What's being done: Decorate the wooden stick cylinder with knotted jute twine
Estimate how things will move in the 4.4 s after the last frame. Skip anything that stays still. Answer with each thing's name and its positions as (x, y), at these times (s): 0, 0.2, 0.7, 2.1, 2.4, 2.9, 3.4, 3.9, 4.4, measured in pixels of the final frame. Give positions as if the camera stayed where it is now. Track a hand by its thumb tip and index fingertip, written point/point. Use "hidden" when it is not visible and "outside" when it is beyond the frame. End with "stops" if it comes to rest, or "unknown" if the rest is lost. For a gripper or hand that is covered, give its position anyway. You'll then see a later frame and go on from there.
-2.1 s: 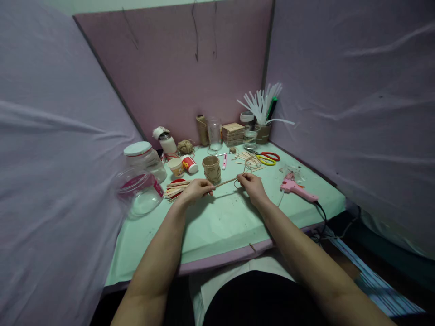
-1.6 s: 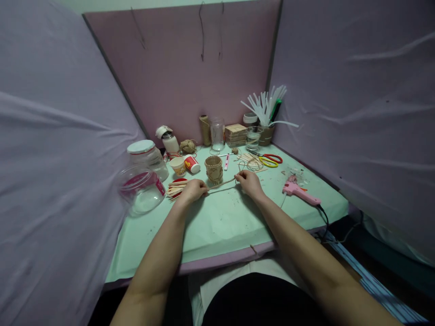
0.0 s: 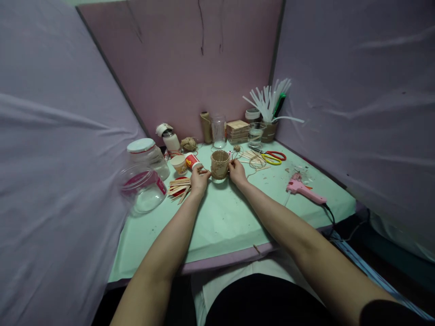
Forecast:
wooden stick cylinder: (220, 165) (223, 164) (221, 163) (200, 163) (200, 170) (190, 201) (203, 175) (210, 166) (214, 164)
braided jute twine piece: (218, 177) (219, 178) (218, 178) (213, 173) (214, 173) (211, 186) (217, 179) (221, 175) (232, 162)
left hand: (210, 172)/(204, 166) (212, 170)/(207, 167) (210, 168)/(209, 167) (197, 165)/(205, 161) (199, 167)/(207, 167) (193, 176)/(205, 178) (202, 168)/(210, 171) (198, 165)/(213, 163) (210, 165)/(215, 163)
right hand: (228, 163)/(228, 164) (230, 161)/(229, 162) (229, 162)/(228, 165) (217, 165)/(218, 171) (215, 170)/(217, 173) (211, 189)/(209, 187) (216, 175)/(218, 176) (225, 165)/(227, 169) (259, 144)/(259, 152)

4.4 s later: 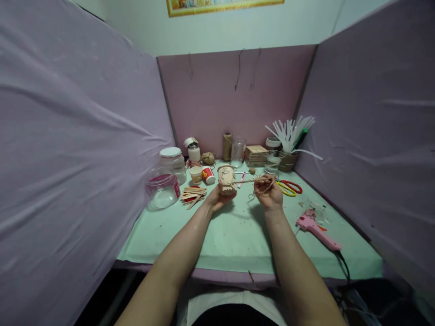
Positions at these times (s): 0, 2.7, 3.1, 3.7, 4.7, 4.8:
braided jute twine piece: (243, 182) hidden (318, 272) (235, 197) (224, 209) (223, 211)
long loose jute twine: (263, 185) hidden (247, 278) (253, 242) (276, 203) (280, 204)
left hand: (224, 180)/(228, 180) (206, 176)/(206, 176) (205, 176)/(205, 176) (220, 180)/(223, 183) stops

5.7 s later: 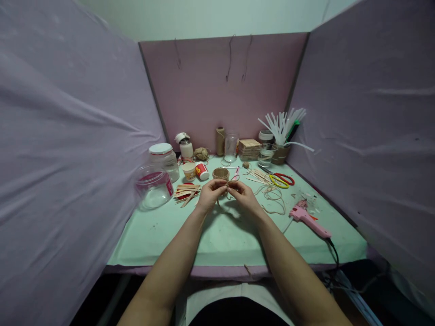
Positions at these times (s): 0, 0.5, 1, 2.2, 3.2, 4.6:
braided jute twine piece: (221, 203) (225, 208) (223, 212) (226, 209) (227, 211) (232, 210)
left hand: (228, 186)/(226, 182) (234, 193)/(233, 187) (234, 192)/(233, 190) (229, 186)/(229, 185) (233, 189)/(231, 184) (231, 194)/(234, 188)
right hand: (227, 189)/(226, 186) (235, 189)/(232, 189) (233, 190)/(230, 183) (234, 190)/(234, 197) (234, 189)/(233, 188) (236, 189)/(234, 191)

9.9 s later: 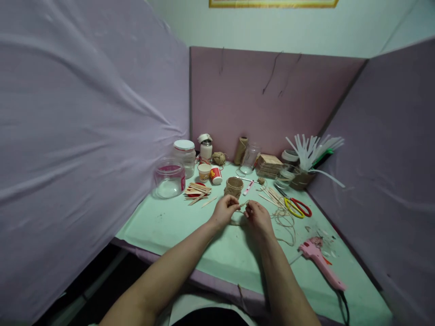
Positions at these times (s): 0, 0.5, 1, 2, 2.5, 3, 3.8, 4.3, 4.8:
braided jute twine piece: (239, 212) (238, 216) (237, 215) (234, 218) (231, 222) (232, 224) (233, 224) (231, 234) (233, 231)
left hand: (242, 205)/(238, 203) (239, 206)/(237, 206) (237, 208)/(238, 212) (239, 206)/(238, 207) (238, 206)/(239, 207) (238, 210)/(237, 211) (240, 208)/(240, 210) (238, 224)/(240, 226) (243, 207)/(235, 198)
right hand: (249, 200)/(248, 205) (242, 202)/(242, 206) (247, 201)/(246, 208) (241, 203)/(241, 208) (242, 203)/(243, 208) (244, 202)/(244, 204) (243, 205)/(242, 209) (230, 191)/(250, 178) (245, 175)/(243, 177)

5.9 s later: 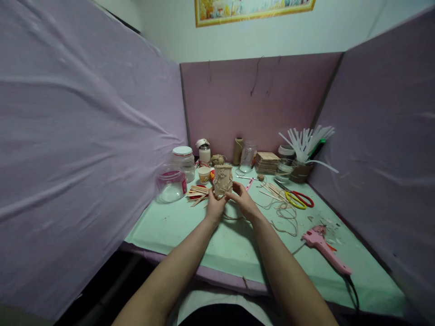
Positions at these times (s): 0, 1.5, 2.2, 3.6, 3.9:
wooden stick cylinder: (223, 180) (230, 181) (246, 179) (236, 187) (250, 182)
braided jute twine piece: (230, 216) hidden (238, 234) (236, 241) (237, 241)
right hand: (227, 193)/(231, 182) (230, 188)/(235, 179) (238, 184)/(245, 177) (232, 193)/(239, 181) (247, 179)/(245, 179)

